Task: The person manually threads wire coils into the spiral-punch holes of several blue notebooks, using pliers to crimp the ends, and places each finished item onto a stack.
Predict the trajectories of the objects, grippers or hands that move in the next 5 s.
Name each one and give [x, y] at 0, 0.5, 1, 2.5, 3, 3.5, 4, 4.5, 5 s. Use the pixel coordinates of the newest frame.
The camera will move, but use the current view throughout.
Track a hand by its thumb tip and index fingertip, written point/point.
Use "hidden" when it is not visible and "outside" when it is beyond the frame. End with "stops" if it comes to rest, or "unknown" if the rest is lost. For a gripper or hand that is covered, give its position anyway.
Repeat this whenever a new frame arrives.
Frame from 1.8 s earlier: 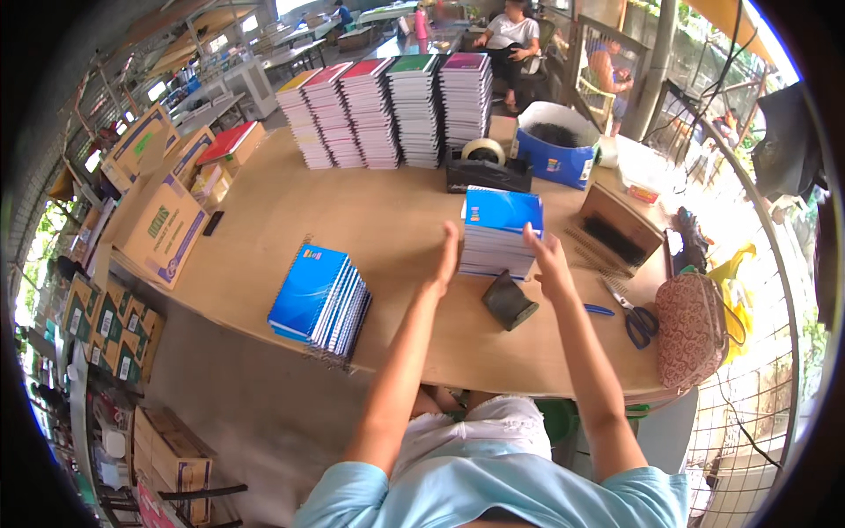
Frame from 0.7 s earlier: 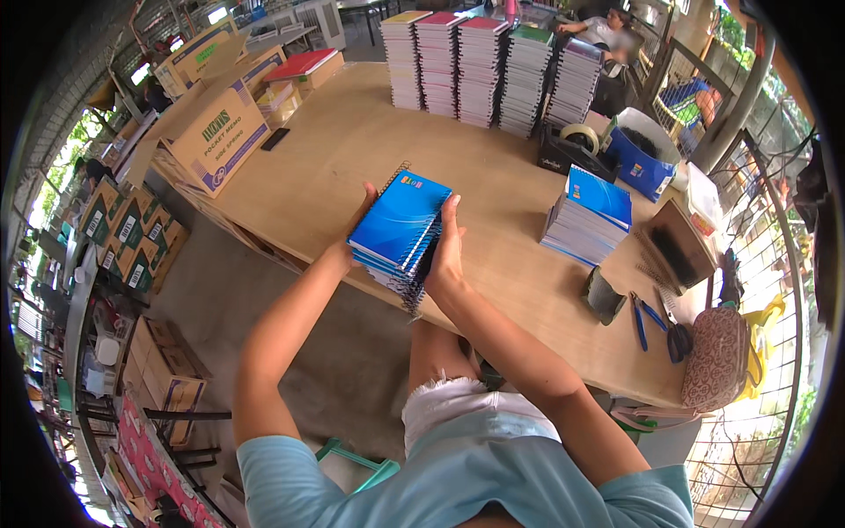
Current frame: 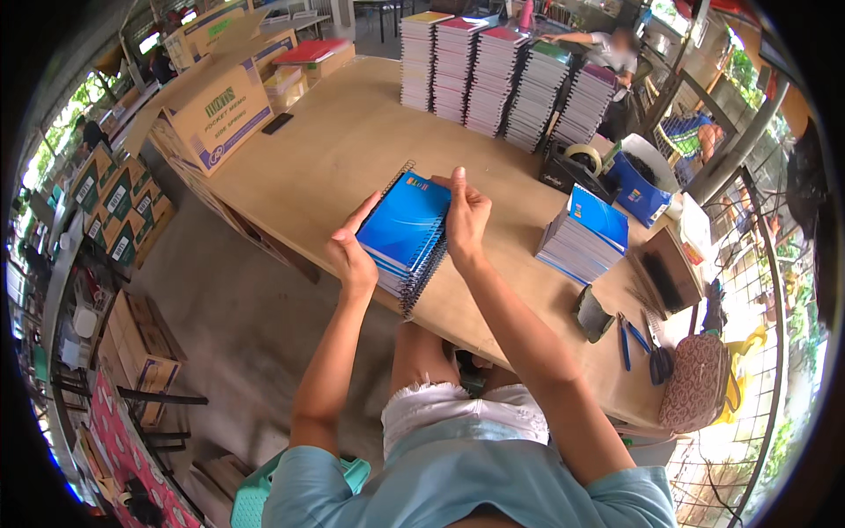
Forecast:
dark green curved rubber pad: [593, 314] [593, 314] [614, 326] [681, 317] [681, 317] [681, 317] [681, 317] [632, 320] [636, 329]
blue notebook: [598, 218] [598, 218] [574, 206] [556, 311] [553, 312] [550, 312] [549, 319] [545, 328] [549, 328]
black wire coil: hidden [643, 298] [643, 298] [616, 314] [600, 318] [591, 321] [586, 333] [590, 365] [601, 366]
left hand: [334, 231]/[376, 196] [329, 334]/[325, 257] [568, 192]/[556, 186] [549, 303]/[546, 295] [546, 302]/[542, 295] [543, 303]/[537, 295] [544, 309]/[538, 303] [546, 327]/[536, 305] [554, 330]/[542, 304]
right hand: [458, 167]/[435, 179] [500, 247]/[512, 229] [585, 336]/[603, 311] [618, 311]/[617, 304] [599, 326]/[602, 314] [589, 326]/[591, 316] [576, 332]/[583, 324] [595, 326]/[621, 320] [595, 333]/[579, 333]

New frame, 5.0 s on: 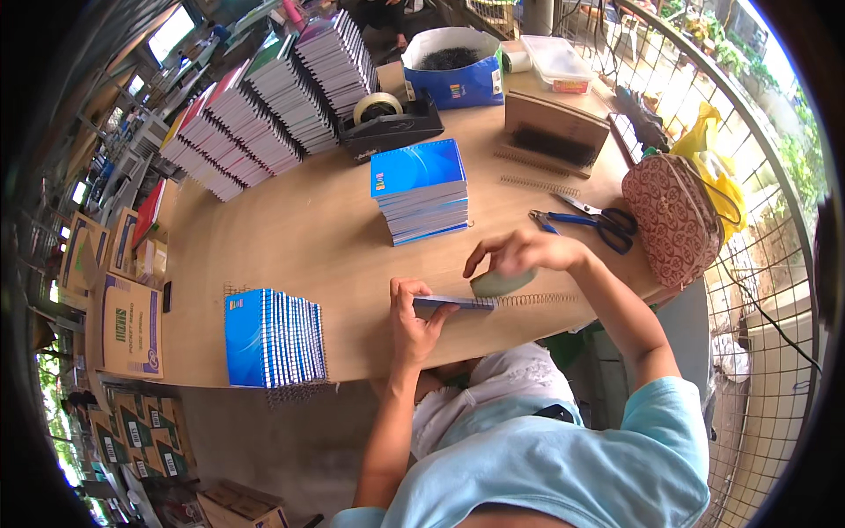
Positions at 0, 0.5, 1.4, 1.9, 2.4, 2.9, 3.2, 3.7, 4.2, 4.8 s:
dark green curved rubber pad: [502, 281] [470, 288] [444, 289] [458, 286] [458, 286] [458, 286] [458, 286] [458, 286] [458, 286] [500, 265]
blue-handled pliers: [557, 223] [557, 223] [557, 223] [557, 223] [459, 269] [425, 284] [413, 313] [550, 237] [552, 258] [573, 246]
blue notebook: [454, 304] [463, 305] [466, 313] [454, 317] [452, 323] [450, 330] [451, 327] [236, 337] stops
blue notebook: [417, 168] [417, 168] [417, 168] [417, 168] [417, 168] [417, 168] [417, 168] [417, 168] [417, 168] [400, 171]
black wire coil: [535, 300] [514, 311] [484, 317] [462, 300] [458, 302] [455, 310] [437, 304] [209, 322] [218, 329] [218, 329]
left hand: [460, 302]/[425, 293] [468, 305]/[432, 291] [428, 298]/[398, 274] [413, 306]/[372, 270] [414, 310]/[367, 271] [415, 311]/[364, 272] [413, 314]/[374, 281] [216, 375]/[195, 361] [230, 375]/[204, 367] [379, 168]/[363, 166]
right hand: [492, 284]/[488, 285] [484, 284]/[495, 280] [453, 280]/[457, 281] [521, 253]/[526, 206] [485, 282]/[463, 248] [455, 293]/[428, 291] [468, 307]/[444, 283] [557, 241]/[559, 214] [560, 262]/[563, 235] [507, 277]/[500, 241]

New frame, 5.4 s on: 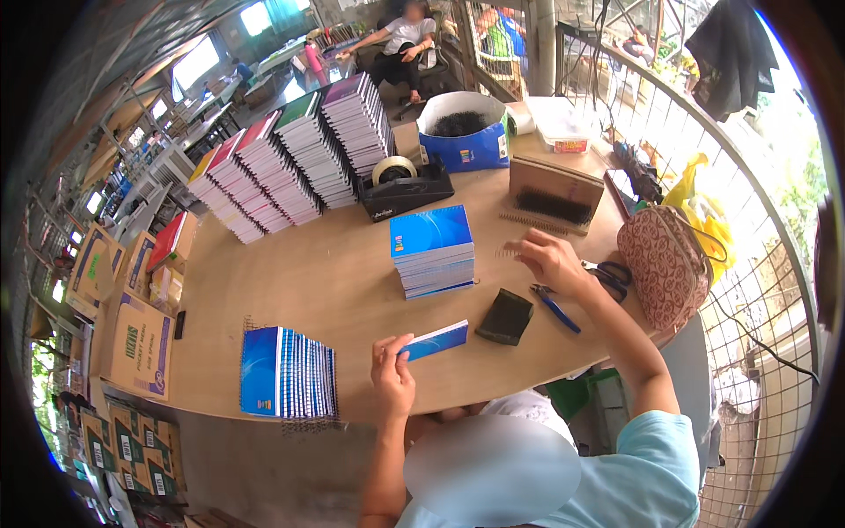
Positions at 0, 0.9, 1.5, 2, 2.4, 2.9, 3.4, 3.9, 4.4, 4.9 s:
dark green curved rubber pad: [504, 317] [504, 317] [504, 317] [496, 317] [490, 318] [487, 335] [471, 333] [461, 339] [444, 333] [448, 330]
blue notebook: [434, 342] [446, 343] [448, 344] [444, 353] [438, 361] [456, 355] [476, 351] [475, 360] [477, 358] [458, 362]
black wire coil: [518, 256] [496, 320] [487, 329] [486, 343] [514, 345] [506, 350] [508, 349] [480, 359] [481, 352] [461, 345]
left hand: [404, 349]/[405, 332] [425, 343]/[419, 339] [426, 345]/[421, 342] [426, 355]/[420, 352] [439, 361]/[411, 353] [461, 355]/[428, 343] [474, 351]/[443, 333] [447, 347]/[418, 321] [448, 349]/[419, 321] [427, 350]/[394, 319]
right hand: [520, 262]/[511, 248] [493, 328]/[485, 321] [480, 340]/[478, 326] [479, 339]/[472, 323] [498, 329]/[484, 324] [479, 331]/[476, 332] [484, 330]/[488, 321] [476, 334]/[477, 330] [456, 332]/[465, 333] [550, 305]/[552, 278]

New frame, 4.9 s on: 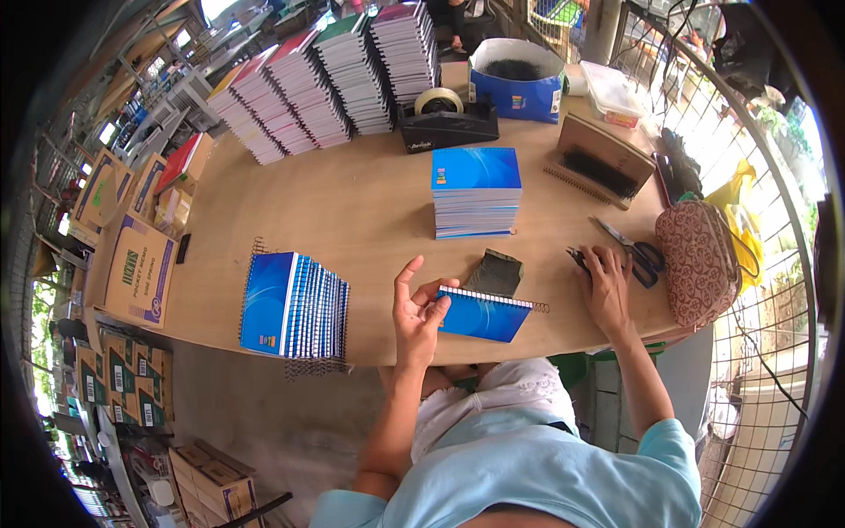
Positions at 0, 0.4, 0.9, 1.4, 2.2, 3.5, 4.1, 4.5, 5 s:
dark green curved rubber pad: [495, 275] [495, 275] [495, 275] [495, 275] [486, 282] [535, 268] [535, 268] [535, 268] [542, 262]
blue-handled pliers: [585, 264] [521, 254] [496, 287] [574, 250] [603, 268] stops
blue notebook: [483, 315] [487, 319] [478, 319] [243, 324] hidden [266, 299] stops
blue notebook: [475, 169] [475, 169] [475, 169] [475, 169] [475, 169] [466, 304] [467, 305] [467, 306] [461, 312]
black wire coil: [494, 298] [491, 297] [474, 291] [263, 310] hidden hidden hidden hidden hidden
black wire coil: [580, 183] [580, 183] [580, 183] [580, 183] [580, 183] [537, 272] [521, 294] [515, 300] [536, 315]
left hand: [451, 297]/[418, 258] [460, 298]/[419, 253] [459, 296]/[419, 258] [237, 235]/[251, 232] [308, 269]/[308, 231] [448, 303]/[442, 292] [449, 303]/[441, 297] [451, 305]/[442, 300] [453, 308]/[434, 296]
right hand: [579, 272]/[587, 245] [505, 285]/[494, 264] [501, 300]/[496, 281] [572, 254]/[576, 234] [490, 309]/[486, 277] [532, 282]/[523, 269] [521, 299]/[513, 290] [506, 309]/[506, 296] [552, 286]/[524, 263]

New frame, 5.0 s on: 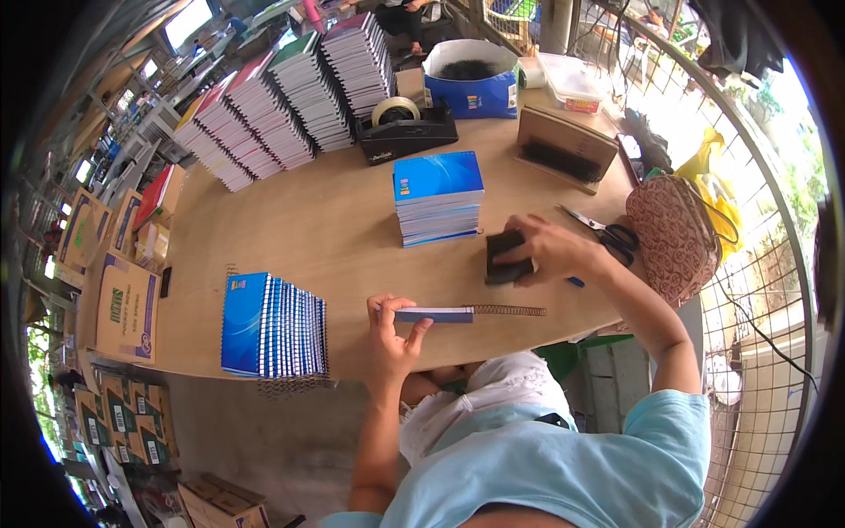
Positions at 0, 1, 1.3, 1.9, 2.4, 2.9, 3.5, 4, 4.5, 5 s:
dark green curved rubber pad: [507, 257] [491, 280] [494, 288] [482, 280] [476, 290] [468, 292] [457, 272] [483, 258] stops
blue-handled pliers: [573, 276] [573, 276] [573, 276] [573, 276] [573, 276] [573, 276] [573, 276] [545, 243] [423, 272] [453, 280]
blue notebook: [434, 315] [454, 308] [455, 307] [464, 307] [469, 311] [464, 314] [471, 313] [456, 320] [454, 327] [435, 327]
black wire coil: [508, 310] [515, 297] [520, 309] [522, 308] [512, 309] [489, 321] [479, 307] [464, 301] [461, 307] [433, 299]
left hand: [426, 313]/[407, 303] [454, 306]/[424, 294] [454, 306]/[425, 295] [468, 310]/[436, 296] [467, 310]/[438, 298] [430, 302]/[418, 296] [431, 303]/[408, 280] [417, 307]/[375, 270] [422, 309]/[375, 269] [395, 322]/[364, 290]
right hand: [524, 279]/[493, 260] [499, 276]/[488, 278] [507, 273]/[484, 283] [490, 282]/[501, 284] [488, 293]/[481, 287] [475, 307]/[477, 288] [460, 283]/[456, 272] [549, 259]/[552, 229] [464, 289]/[434, 280] [488, 267]/[477, 235]

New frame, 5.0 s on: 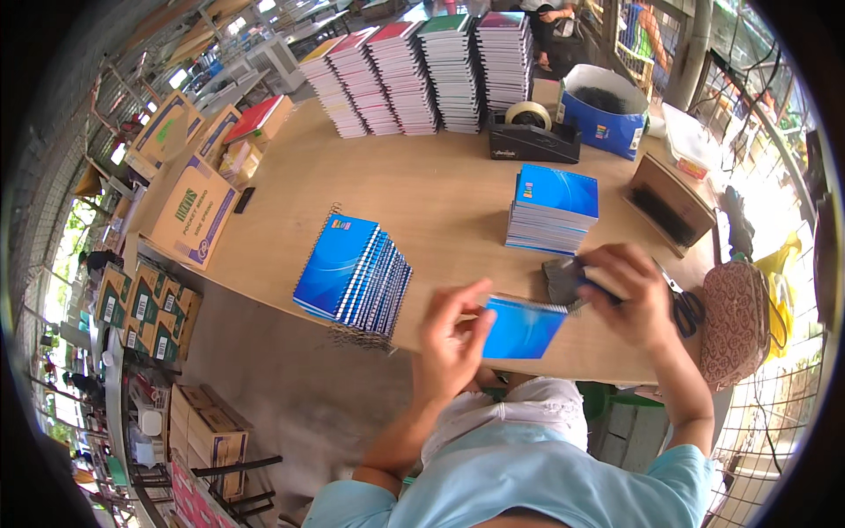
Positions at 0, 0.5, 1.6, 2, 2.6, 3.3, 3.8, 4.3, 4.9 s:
dark green curved rubber pad: [564, 281] [564, 281] [564, 281] [564, 281] [564, 281] [564, 281] [564, 281] [564, 281] [586, 285]
blue-handled pliers: [597, 288] [647, 298] [643, 309] stops
blue notebook: [520, 329] [320, 254] [332, 265] stops
blue notebook: [557, 190] [557, 190] [540, 188] [521, 205] [520, 310] [521, 311] [518, 312] [517, 315] [528, 307]
black wire coil: [531, 302] [299, 233] [315, 247] [315, 247] [315, 247] [315, 247] [315, 247] hidden hidden
black wire coil: hidden hidden hidden hidden [600, 296] [571, 309] [563, 312] [552, 310] hidden
left hand: [487, 312]/[470, 273] [279, 275]/[266, 257] [521, 173]/[508, 174] [488, 196]/[482, 167] [507, 303]/[500, 292] [510, 304]/[501, 295] [511, 307]/[502, 298] [509, 309]/[504, 300] [528, 303]/[519, 293]
right hand: [587, 290]/[589, 258] [645, 303]/[653, 287] [626, 265]/[630, 244] [657, 220]/[658, 208] [593, 304]/[587, 292] [570, 314]/[568, 308] [560, 319]/[558, 305] [554, 319]/[550, 302] [611, 309]/[568, 290]

